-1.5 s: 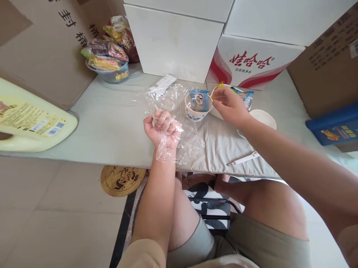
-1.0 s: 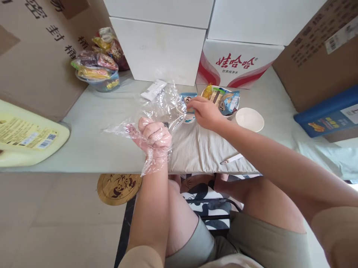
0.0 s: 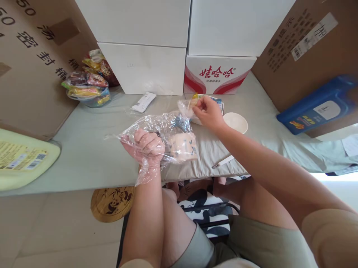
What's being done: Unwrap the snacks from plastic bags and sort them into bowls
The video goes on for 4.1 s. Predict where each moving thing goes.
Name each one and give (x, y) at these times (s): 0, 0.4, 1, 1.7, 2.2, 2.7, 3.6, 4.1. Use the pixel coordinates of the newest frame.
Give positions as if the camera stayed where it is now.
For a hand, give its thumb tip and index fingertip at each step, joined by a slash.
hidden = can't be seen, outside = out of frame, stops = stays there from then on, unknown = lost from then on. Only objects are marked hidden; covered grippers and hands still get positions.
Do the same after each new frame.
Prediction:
small blue snack packet: (182, 123) (182, 123) (182, 123) (182, 123) (182, 123) (183, 131) (168, 104) (168, 104)
white paper cup with blue print: (182, 147) (182, 147) (182, 147) (185, 139) (163, 108) stops
large empty clear plastic bag: (157, 140) (153, 140) (158, 141) (137, 146) (145, 144) (150, 143) (178, 144) (216, 143)
small clear plastic scrap: (187, 108) (225, 126) hidden hidden hidden hidden hidden hidden
left hand: (121, 133)/(139, 146) (126, 131)/(141, 143) (133, 128)/(149, 141) (85, 153)/(118, 153) (93, 147)/(125, 148) (102, 139)/(132, 145) (154, 124)/(152, 136) (194, 136)/(188, 129)
right hand: (192, 107)/(196, 108) (232, 126)/(225, 123) (226, 134)/(223, 131) (188, 143)/(184, 140) (171, 112)/(167, 104) (177, 133)/(172, 126) (212, 149)/(196, 138) (243, 143)/(256, 121)

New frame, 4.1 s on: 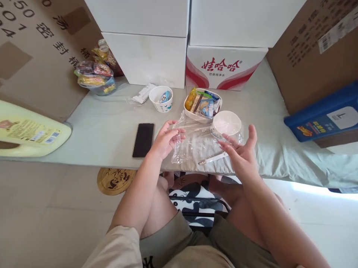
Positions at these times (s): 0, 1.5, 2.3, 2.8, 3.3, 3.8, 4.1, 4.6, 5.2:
large empty clear plastic bag: (201, 141) (197, 167) (213, 154) (211, 147) (213, 146) (210, 142) (209, 137) (237, 110) (228, 123)
left hand: (181, 132)/(177, 124) (202, 145)/(200, 151) (201, 145)/(200, 148) (207, 144)/(198, 122) (209, 142)/(201, 138) (191, 127)/(186, 133) (212, 140)/(205, 135) (233, 116)/(239, 114) (213, 101)/(213, 101)
right hand: (226, 145)/(249, 124) (205, 172)/(208, 172) (232, 150)/(232, 156) (221, 152)/(226, 136) (222, 148)/(221, 149) (223, 150)/(221, 146) (230, 143)/(229, 132) (256, 126)/(258, 123) (258, 125)/(259, 122)

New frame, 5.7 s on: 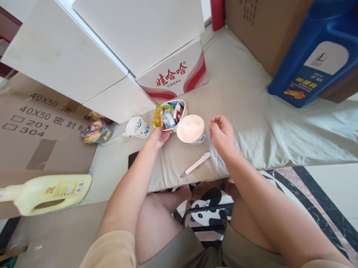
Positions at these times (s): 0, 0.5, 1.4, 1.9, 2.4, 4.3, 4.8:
white tub of assorted snacks: (169, 115) (183, 82) (226, 83) (226, 83) hidden hidden hidden
white snack packet: (127, 129) (127, 129) (127, 129) (127, 129) (127, 129) (124, 138) (117, 156)
clear plastic snack wrapper bag: (124, 134) (124, 134) (124, 134) (124, 134) (124, 134) (124, 140) (116, 172)
left hand: (164, 125)/(168, 125) (168, 98)/(177, 96) (177, 134)/(175, 145) (172, 159)/(169, 167) (167, 156)/(166, 165) (170, 173)/(179, 170) (162, 167)/(168, 168)
right hand: (211, 125)/(211, 122) (219, 114)/(222, 110) (217, 118)/(220, 108) (214, 89)/(218, 86) unknown

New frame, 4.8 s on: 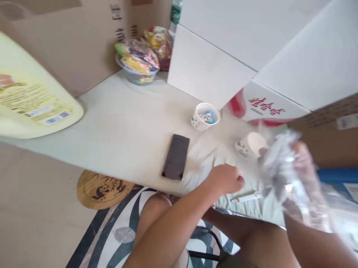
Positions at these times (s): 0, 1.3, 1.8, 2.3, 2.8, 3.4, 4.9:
white snack packet: (278, 159) (273, 180) (270, 174) (262, 180) (261, 184) (259, 175) (259, 175)
clear plastic snack wrapper bag: (291, 182) (277, 172) (275, 174) (272, 181) (265, 182) (263, 174) (263, 174)
left hand: (239, 182)/(236, 185) (265, 175)/(252, 171) (260, 174)/(249, 160) (265, 185)/(251, 166) (259, 184)/(244, 154) (256, 170)/(247, 158) (252, 173)/(245, 161)
right hand: (274, 157)/(274, 165) (281, 188)/(267, 175) (278, 185)/(266, 176) (281, 177)/(276, 179) (263, 183)/(259, 179) (252, 197)/(249, 187) (257, 188)/(249, 187)

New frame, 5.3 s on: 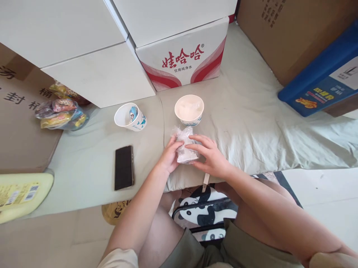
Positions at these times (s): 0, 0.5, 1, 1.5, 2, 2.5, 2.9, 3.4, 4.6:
white snack packet: (186, 147) (185, 148) (192, 146) (195, 144) (176, 139) (181, 142) (183, 147) (190, 151) (185, 146)
clear plastic snack wrapper bag: (185, 144) (185, 145) (191, 144) (199, 140) (183, 139) (189, 142) (191, 148) (193, 152) (190, 150)
white utility knife: (206, 181) (206, 181) (206, 181) (206, 181) (207, 170) (207, 150) (205, 147) (199, 148) (199, 143)
left hand: (185, 141)/(183, 132) (186, 144)/(183, 132) (191, 149)/(188, 132) (195, 148)/(187, 132) (177, 144)/(166, 130) (179, 146)/(174, 131) (180, 151)/(179, 136) (187, 153)/(189, 138) (181, 148)/(180, 133)
right hand: (190, 160)/(184, 149) (192, 164)/(184, 164) (203, 152)/(192, 147) (211, 146)/(207, 141) (207, 157)/(208, 144) (208, 139)/(215, 129) (204, 137)/(202, 135) (196, 148)/(195, 137) (198, 145)/(197, 136)

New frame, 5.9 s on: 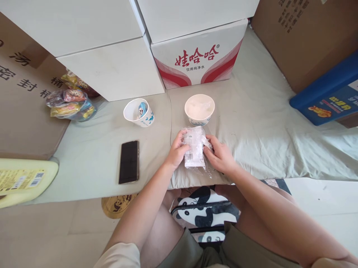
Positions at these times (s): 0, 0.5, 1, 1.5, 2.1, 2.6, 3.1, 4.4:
white snack packet: (194, 147) (195, 147) (194, 146) (194, 146) (195, 145) (195, 136) (200, 134) (200, 136)
clear plastic snack wrapper bag: (199, 150) (200, 151) (201, 149) (201, 147) (198, 147) (191, 139) (193, 136) (184, 144)
white utility knife: (208, 145) (209, 142) (215, 135) (233, 140) (218, 148) (220, 143) (217, 143) (216, 145)
left hand: (190, 147)/(191, 133) (191, 148)/(191, 133) (190, 147)/(191, 133) (190, 147)/(190, 133) (191, 147)/(189, 130) (187, 140)/(180, 124) (192, 145)/(191, 127) (115, 125)/(116, 121)
right hand: (204, 147)/(202, 138) (206, 146)/(204, 137) (213, 140)/(209, 128) (224, 139)/(220, 130) (204, 148)/(208, 142) (212, 146)/(213, 137) (200, 153)/(207, 135) (207, 146)/(209, 138)

